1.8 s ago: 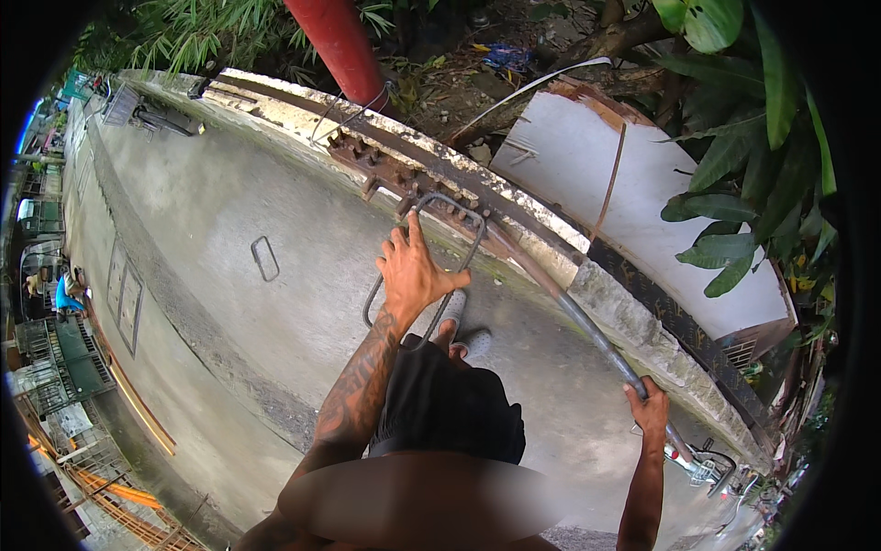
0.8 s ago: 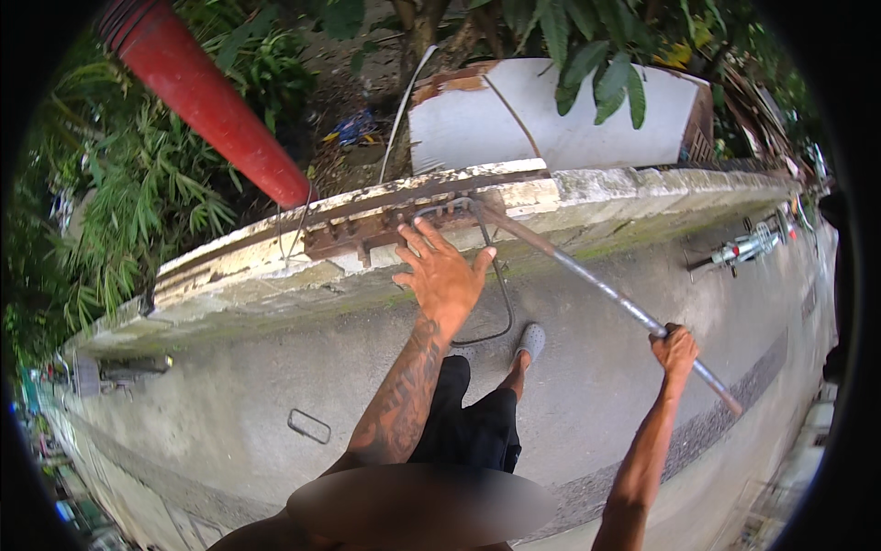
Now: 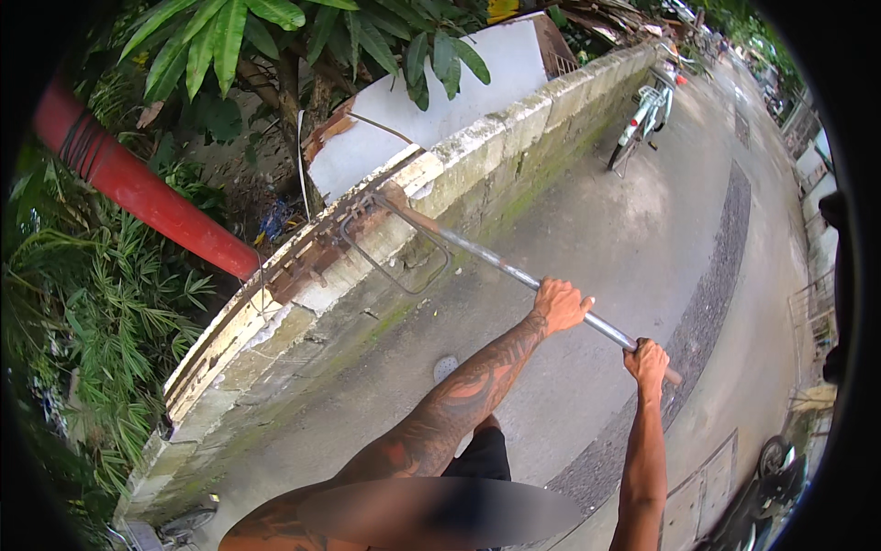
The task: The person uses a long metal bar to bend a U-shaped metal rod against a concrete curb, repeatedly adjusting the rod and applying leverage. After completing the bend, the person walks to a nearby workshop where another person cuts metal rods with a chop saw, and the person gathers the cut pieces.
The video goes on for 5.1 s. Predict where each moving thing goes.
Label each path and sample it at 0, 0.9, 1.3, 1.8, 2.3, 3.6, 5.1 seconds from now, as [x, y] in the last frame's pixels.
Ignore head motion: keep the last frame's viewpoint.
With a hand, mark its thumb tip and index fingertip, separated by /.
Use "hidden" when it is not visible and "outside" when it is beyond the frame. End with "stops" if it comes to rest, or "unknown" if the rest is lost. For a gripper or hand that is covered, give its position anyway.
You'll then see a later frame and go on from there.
long metal pipe: [530, 282] [493, 351] [495, 344] [599, 414] [593, 367] [620, 109] [574, 86]
rectangular bent rebar loop: [395, 245] [395, 245] [395, 245] [395, 245] [377, 200] [477, 111] [476, 133]
left hand: [592, 303]/[565, 309] [520, 382]/[503, 375] [530, 372]/[525, 367] [463, 291]/[439, 268] [405, 197]/[386, 214] [457, 118]/[455, 135] [470, 136]/[467, 155]
right hand: [629, 350]/[637, 352] [544, 450]/[549, 458] [530, 412]/[547, 417] [605, 492]/[616, 496] [602, 436]/[611, 442] [646, 177]/[638, 206] [617, 130]/[616, 159]

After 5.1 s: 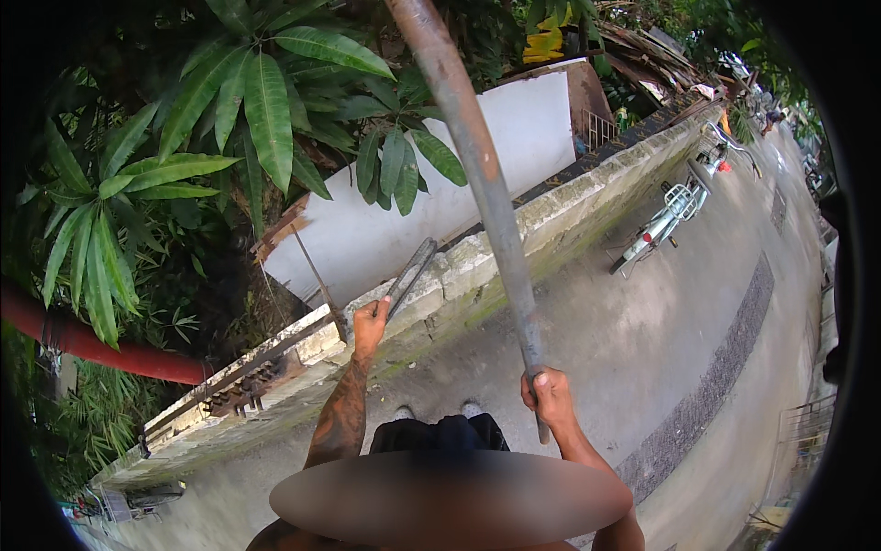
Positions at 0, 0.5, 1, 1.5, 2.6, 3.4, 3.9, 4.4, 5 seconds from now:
long metal pipe: [515, 275] [569, 269] [638, 240] [530, 315] [395, 379] [426, 331] [420, 352] [423, 408] [409, 440]
rectangular bent rebar loop: [407, 281] [403, 277] [398, 245] [346, 329] [288, 404] [295, 420] [289, 419] [307, 412] [303, 409]
left hand: [387, 298]/[382, 319] [370, 293]/[373, 315] [338, 297]/[355, 324] [319, 375]/[333, 396] [325, 432]/[313, 435] [339, 445]/[327, 446] [331, 443]/[319, 445] [347, 446]/[341, 454] [334, 437]/[333, 444]
right hand: [534, 374]/[528, 396] [573, 378]/[556, 397] [592, 371]/[594, 384] [535, 391]/[546, 400] [419, 442]/[438, 452] [456, 379]/[470, 385] [445, 394]/[461, 402] [418, 460]/[428, 473] [395, 494]/[407, 508]

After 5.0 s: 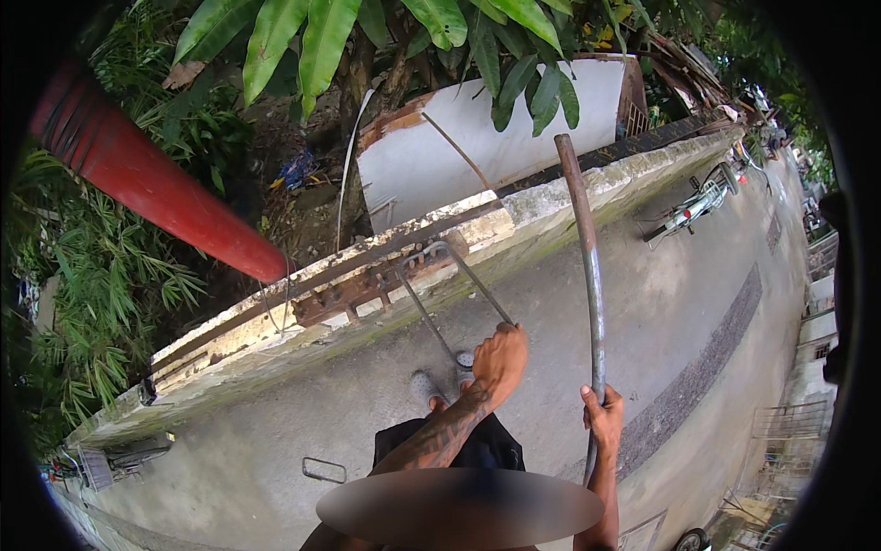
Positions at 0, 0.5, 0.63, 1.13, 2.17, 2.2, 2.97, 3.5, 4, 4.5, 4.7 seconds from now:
long metal pipe: [597, 324] [590, 320] [589, 319] [603, 314] [604, 320] [605, 320] [573, 280] [470, 259] [457, 268] stops
left hand: [518, 329]/[505, 343] [517, 325]/[500, 335] [514, 335]/[497, 343] [511, 338]/[493, 348] [505, 345]/[490, 356] [505, 346]/[489, 357] [507, 351]/[490, 362] [502, 357]/[495, 360] [500, 359]/[491, 362] [494, 366]/[484, 367] [498, 364]/[486, 368]
right hand: [582, 386]/[588, 402] [581, 379]/[587, 394] [582, 376]/[587, 391] [594, 365]/[599, 381] [598, 375]/[600, 390] [598, 375]/[601, 389] [554, 350]/[567, 370] [491, 323]/[511, 332] [490, 331]/[506, 333] stops

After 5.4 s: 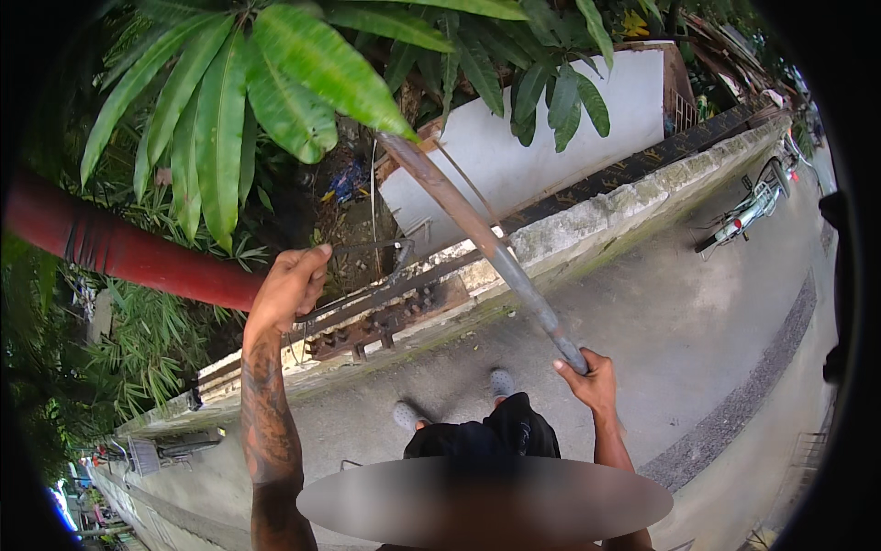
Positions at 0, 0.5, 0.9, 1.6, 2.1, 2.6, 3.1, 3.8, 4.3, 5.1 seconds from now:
long metal pipe: [523, 289] [607, 304] [594, 313] [574, 342] [562, 315] [562, 310] [533, 322] [519, 329] [523, 344] [508, 327]
rectangular bent rebar loop: [351, 280] [395, 279] [451, 307] [470, 311] [431, 289] [416, 354] [436, 352] [439, 358] [443, 354] [433, 357]
left hand: [327, 251]/[312, 285] [293, 299]/[301, 331] [486, 354]/[467, 360] [507, 369]/[496, 366] [407, 322]/[407, 323] [361, 399]/[382, 414] [401, 410]/[425, 429] [404, 409]/[432, 429] [412, 396]/[429, 421] [397, 393]/[410, 421]
right hand: [555, 362]/[575, 371] [599, 388]/[608, 405] [590, 392]/[597, 409] [583, 410]/[593, 427] [575, 388]/[587, 403] [573, 383]/[587, 399] [556, 391]/[573, 403] [543, 393]/[560, 402] [538, 414]/[554, 427] [515, 405]/[531, 420]

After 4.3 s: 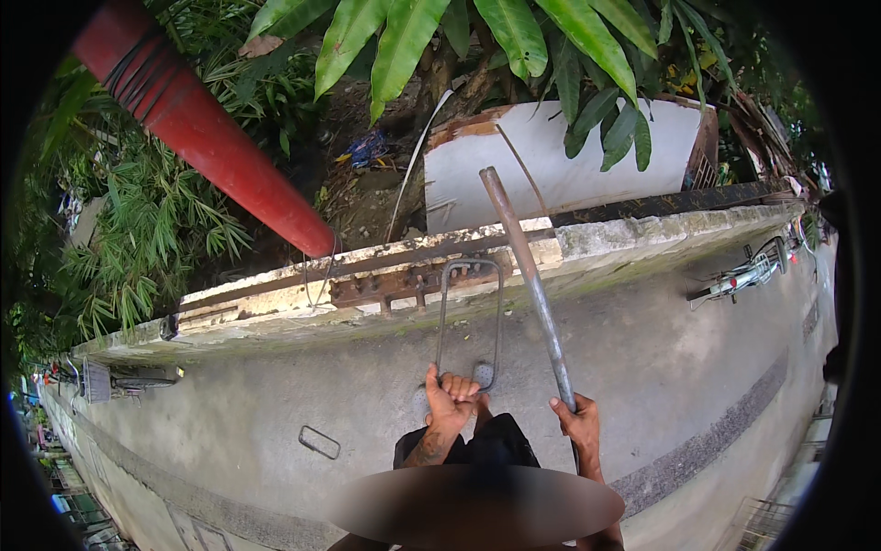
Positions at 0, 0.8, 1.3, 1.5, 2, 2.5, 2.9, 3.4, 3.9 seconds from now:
long metal pipe: [549, 331] [541, 311] [501, 254] [501, 257] [467, 265] [449, 282] [465, 263] [511, 266] [491, 259]
rectangular bent rebar loop: [471, 325] [460, 326] [468, 326] [473, 329] [462, 331] [458, 329] [458, 332] [456, 331] [451, 330]
left hand: [429, 363]/[442, 392] [414, 356]/[423, 388] [426, 358]/[436, 389] [429, 361]/[440, 392] [413, 353]/[418, 385] [410, 348]/[411, 381] [408, 346]/[405, 379] [406, 342]/[399, 375] [400, 340]/[394, 372]
right hand: [552, 400]/[564, 417] [534, 388]/[545, 406] [495, 302]/[508, 317] [492, 301]/[503, 313] [487, 314]/[498, 319] [483, 330]/[493, 317] [484, 331]/[494, 318] [486, 333]/[497, 328] [480, 329]/[492, 322]

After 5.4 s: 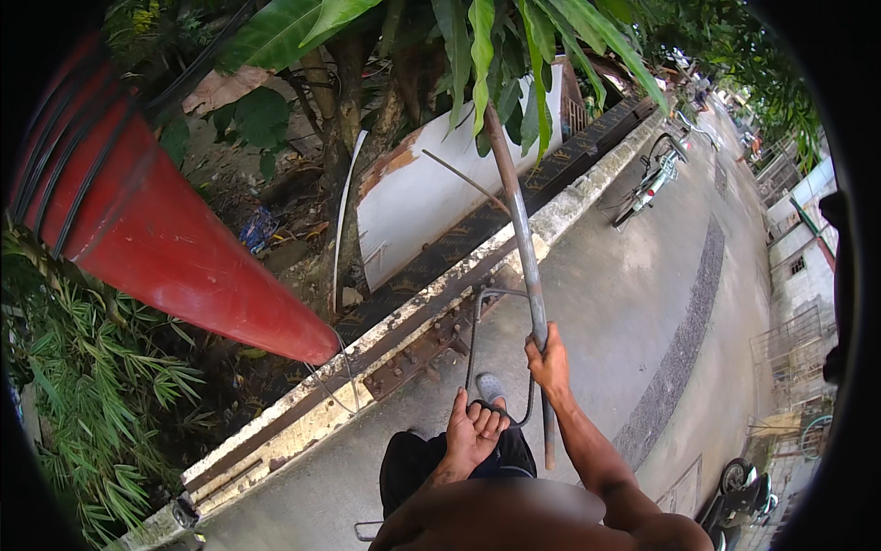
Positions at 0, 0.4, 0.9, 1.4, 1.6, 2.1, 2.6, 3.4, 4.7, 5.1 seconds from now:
long metal pipe: [531, 275] [523, 275] [529, 271] [624, 326] [631, 352] [628, 383] [622, 349] [603, 349] [426, 439] [321, 467]
rectangular bent rebar loop: [501, 355] [499, 355] [538, 311] [576, 243] [556, 247] [534, 248] [499, 294] [540, 290] outside outside
left hand: [459, 388]/[465, 423] [457, 393]/[467, 430] [522, 347]/[522, 389] [581, 281]/[563, 303] [577, 281]/[559, 296] [565, 286]/[553, 300] [555, 311]/[544, 328] [580, 287]/[567, 309] outside outside
right hand: [529, 342]/[539, 334] [524, 339]/[532, 334] [555, 309]/[561, 297] [630, 366]/[634, 364] [630, 393]/[634, 396] [620, 420]/[623, 423] [626, 388]/[630, 391] [618, 381]/[623, 380] [468, 456]/[462, 439] [316, 486]/[326, 480]

